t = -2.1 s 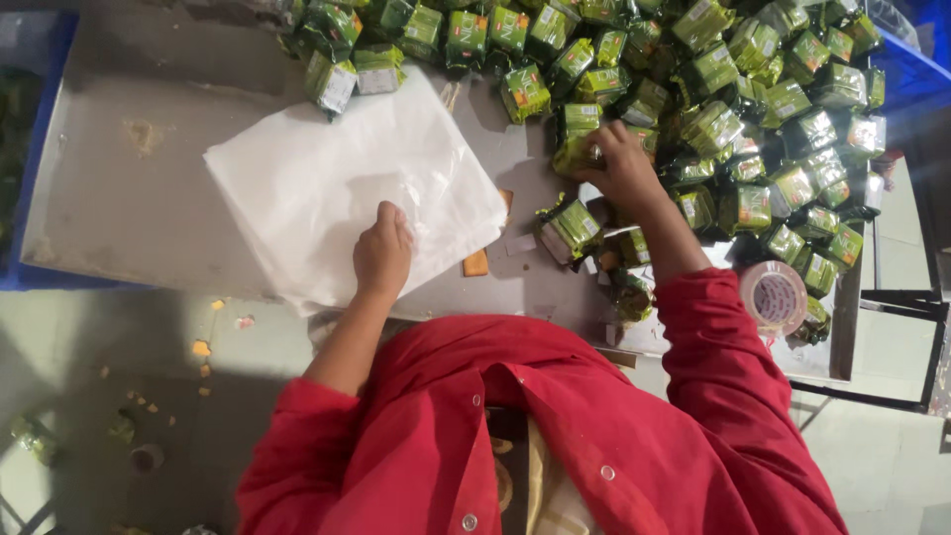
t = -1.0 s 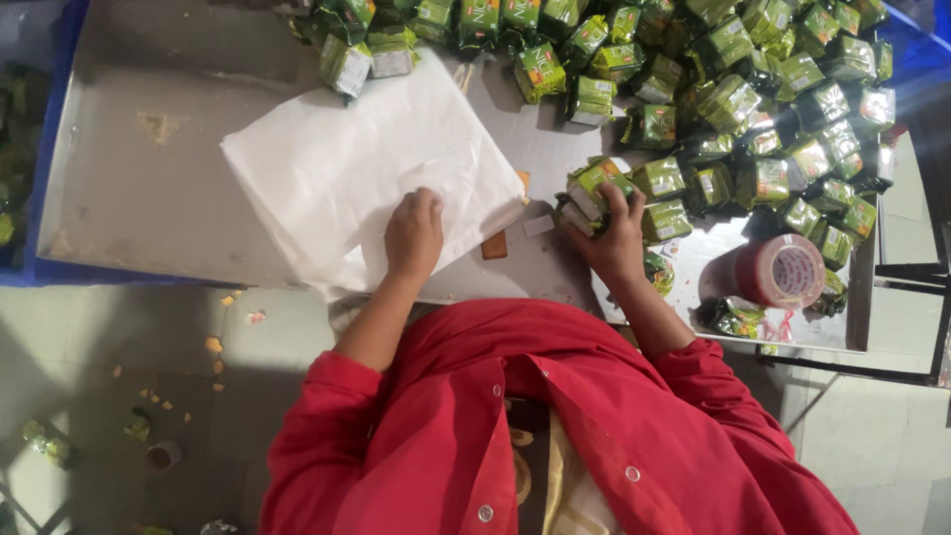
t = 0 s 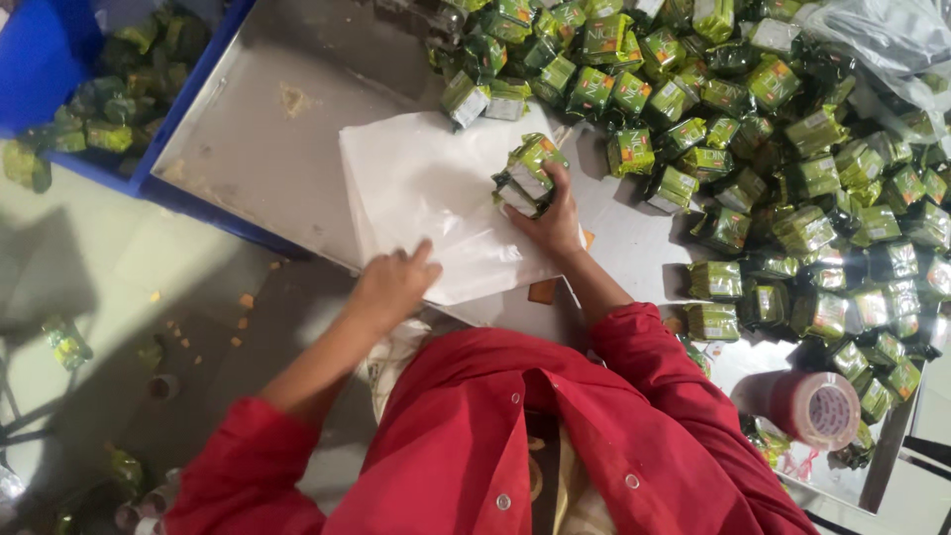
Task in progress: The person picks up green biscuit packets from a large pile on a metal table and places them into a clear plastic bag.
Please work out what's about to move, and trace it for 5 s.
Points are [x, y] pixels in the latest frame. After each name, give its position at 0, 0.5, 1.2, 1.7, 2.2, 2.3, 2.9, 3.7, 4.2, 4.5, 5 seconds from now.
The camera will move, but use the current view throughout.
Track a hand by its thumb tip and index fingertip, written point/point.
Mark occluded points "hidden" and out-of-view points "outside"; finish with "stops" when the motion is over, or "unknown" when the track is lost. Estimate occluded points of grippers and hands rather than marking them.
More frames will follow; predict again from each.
clear plastic bag: [446, 208] [459, 197] [472, 205] [480, 220] [484, 219] [482, 210] [479, 208] [488, 221] [490, 224] [490, 227] [496, 210]
bunch of green biscuit packets: [529, 175] [482, 223] [511, 167] [531, 173] stops
bunch of green biscuit packets: hidden hidden hidden hidden hidden hidden hidden [625, 94] [482, 71] [507, 76] [495, 272]
left hand: [418, 273]/[424, 264] [462, 246]/[468, 195] [465, 302]/[490, 256] [466, 324]/[484, 279] [474, 320]/[483, 283] [466, 315]/[486, 276] [458, 311]/[483, 268] [460, 320]/[485, 281] [485, 319]/[490, 289] [478, 328]/[486, 293] [469, 315]/[489, 263]
right hand: [508, 210]/[547, 164] [493, 252]/[510, 198] [510, 226]/[525, 222] [506, 138]/[487, 96] [523, 122]/[528, 95] [566, 108]/[578, 79] [651, 190]/[664, 154] [609, 152]/[635, 92] [480, 130]/[490, 63] [512, 140]/[522, 67] [497, 253]/[470, 254]

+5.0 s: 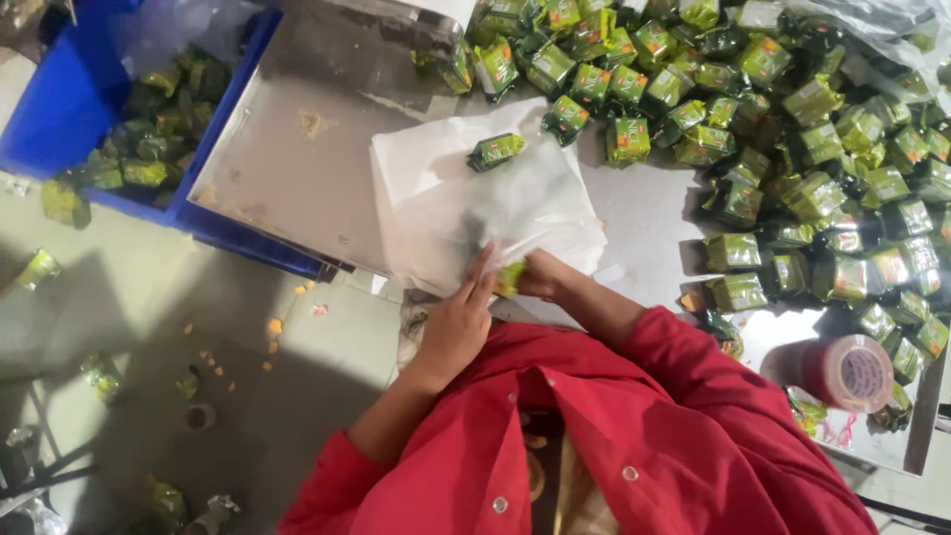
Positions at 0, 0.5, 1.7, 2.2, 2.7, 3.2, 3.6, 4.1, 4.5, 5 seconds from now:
clear plastic bag: [498, 208] [489, 208] [489, 215] [498, 212] [499, 211] [495, 199] [485, 190] [467, 188] [477, 191] [503, 187]
bunch of green biscuit packets: [502, 267] [450, 214] [464, 197] stops
bunch of green biscuit packets: hidden hidden [531, 56] [604, 93] [639, 109] [666, 135] [697, 155] [683, 186] [654, 190] [565, 210]
left hand: [482, 311]/[496, 259] [473, 320]/[491, 274] [460, 318]/[474, 282] [464, 312]/[486, 273] [463, 313]/[485, 273] [465, 302]/[487, 263] [450, 294]/[471, 256] [437, 297]/[456, 258] [464, 279]/[467, 231] [472, 302]/[495, 254]
right hand: [503, 250]/[478, 254] [485, 260]/[495, 251] [517, 91]/[543, 67] [603, 126]/[623, 75] [645, 145]/[670, 101] [648, 177]/[665, 139] [670, 196]/[689, 156] [648, 210]/[677, 170] [627, 218]/[637, 180] [551, 222]/[534, 215]

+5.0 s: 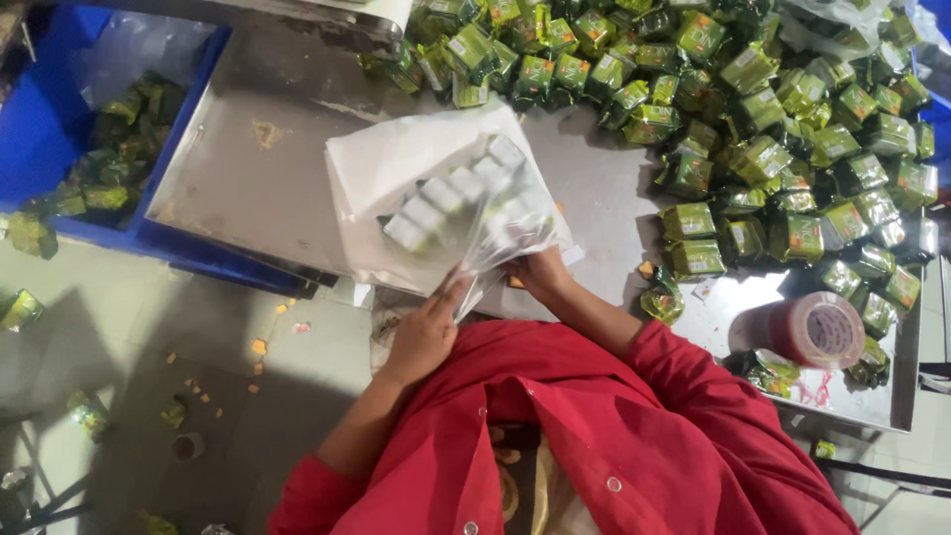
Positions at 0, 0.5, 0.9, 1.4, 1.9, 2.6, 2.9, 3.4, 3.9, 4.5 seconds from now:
bunch of green biscuit packets: [520, 220] [513, 175] stops
bunch of green biscuit packets: hidden [690, 241] [690, 244] [696, 197] [697, 193] [714, 206] [685, 217] [752, 199] [657, 163] [613, 173]
left hand: [445, 320]/[460, 270] [446, 317]/[466, 273] [444, 319]/[461, 277] [439, 315]/[456, 273] [443, 315]/[458, 274] [454, 319]/[472, 279] [458, 323]/[475, 282] [453, 323]/[469, 283] [450, 316]/[467, 275] [447, 294]/[454, 247]
right hand: [517, 228]/[502, 221] [581, 233]/[577, 216] [689, 270]/[692, 241] [707, 209]/[697, 183] [692, 202]/[718, 168] [677, 216]/[726, 200] [664, 247]/[689, 210] [742, 209]/[780, 195] [644, 195]/[665, 152] [588, 206]/[622, 159]

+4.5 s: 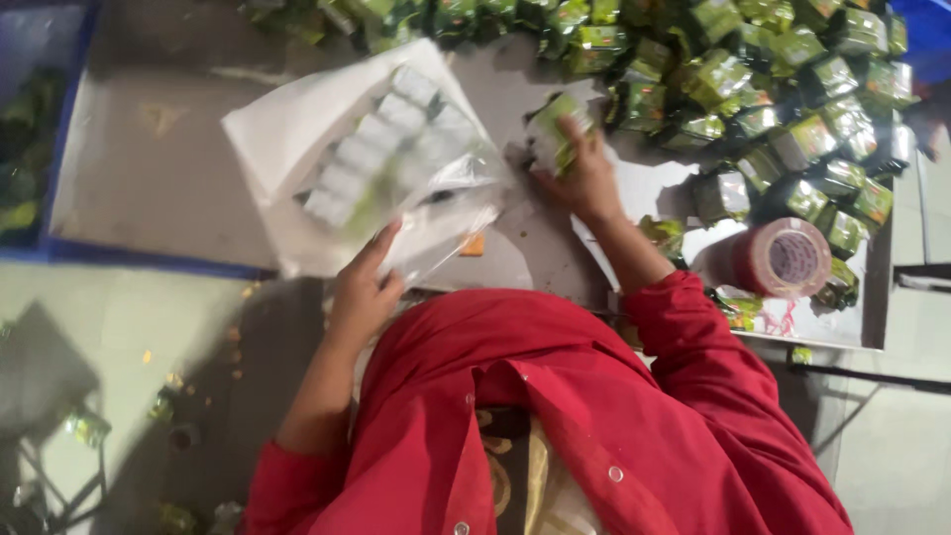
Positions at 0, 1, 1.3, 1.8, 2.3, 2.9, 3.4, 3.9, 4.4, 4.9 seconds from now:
clear plastic bag: [394, 163] [404, 149] [389, 148] [397, 153] [388, 150] [388, 155] [365, 169] outside outside hidden
bunch of green biscuit packets: [554, 134] [369, 209] [361, 200] [361, 200] [361, 200] [361, 200] [361, 200] hidden hidden hidden
left hand: [394, 274]/[396, 224] [404, 271]/[409, 220] [400, 268]/[407, 216] [387, 243]/[388, 176] [381, 249]/[378, 187] [378, 246]/[377, 183] [370, 220]/[380, 164] [400, 283]/[402, 237] [389, 274]/[398, 268] [427, 295]/[435, 287]
right hand: [542, 168]/[574, 114] [425, 238]/[435, 210] [449, 217]/[447, 209] [515, 214]/[510, 210] [525, 218]/[532, 214] [523, 206]/[519, 202] [438, 208]/[417, 145] outside outside [248, 120]/[221, 99]

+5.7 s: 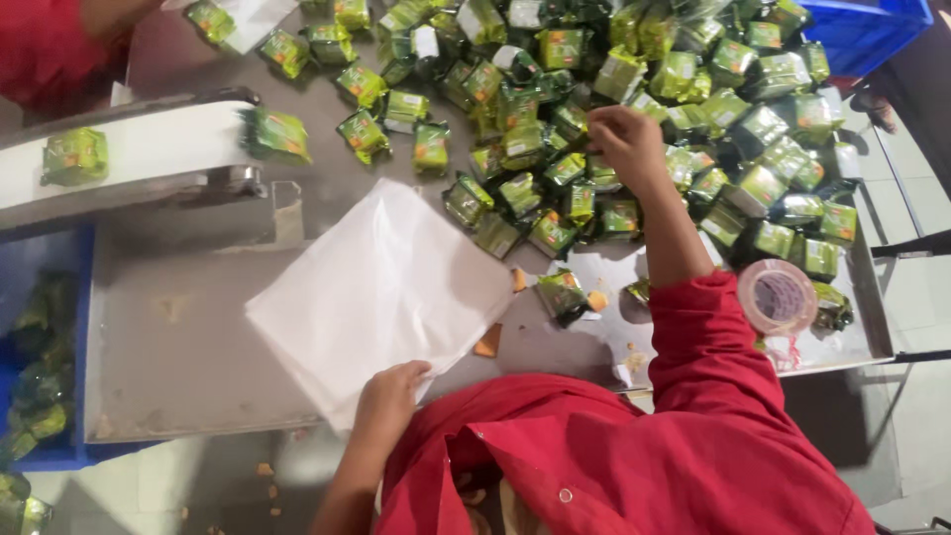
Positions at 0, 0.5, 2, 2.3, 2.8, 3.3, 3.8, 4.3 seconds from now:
clear plastic bag with packets: hidden hidden [344, 205] [353, 308] [348, 303] [363, 305] [358, 318] [356, 299]
bunch of green biscuit packets: hidden hidden hidden [447, 209] [432, 194] [422, 164] [471, 222] [453, 356]
left hand: [419, 373]/[424, 363] [395, 371]/[397, 364] [310, 301]/[308, 274] [314, 383]/[274, 369] [381, 374]/[381, 363] [411, 351]/[411, 333] [429, 347]/[427, 336] [422, 316]/[402, 300]
right hand: [590, 129]/[585, 123] [666, 65]/[665, 53] [378, 189]/[366, 172] [362, 381]/[349, 375] [438, 210]/[440, 162] [437, 183]/[422, 141] [491, 234]/[481, 182] [476, 319]/[453, 329]

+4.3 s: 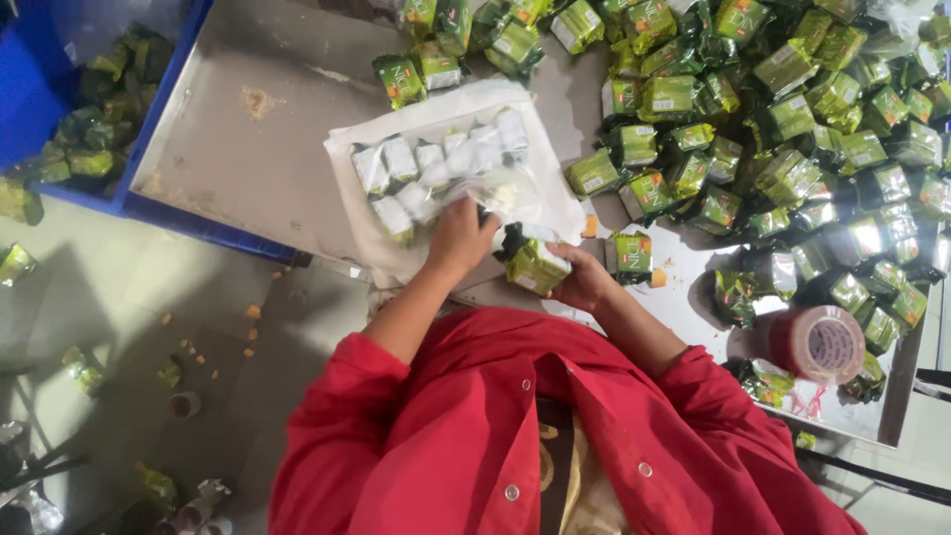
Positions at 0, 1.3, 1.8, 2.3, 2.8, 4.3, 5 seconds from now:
clear plastic bag with packets: [446, 175] [447, 171] [452, 169] [454, 179] [456, 171] [461, 176] outside
bunch of green biscuit packets: [535, 263] [517, 203] [516, 179] [516, 179] [516, 179] [509, 173] hidden
left hand: [499, 222]/[486, 199] [462, 195]/[467, 174] [489, 237]/[513, 206] [482, 222]/[518, 188] [482, 220]/[491, 205] [438, 269]/[452, 230] [481, 299]/[495, 252]
right hand: [556, 246]/[525, 247] [520, 210]/[530, 194] [522, 208]/[537, 201] [516, 230]/[518, 230] [604, 191]/[594, 156] [533, 222]/[531, 206] outside

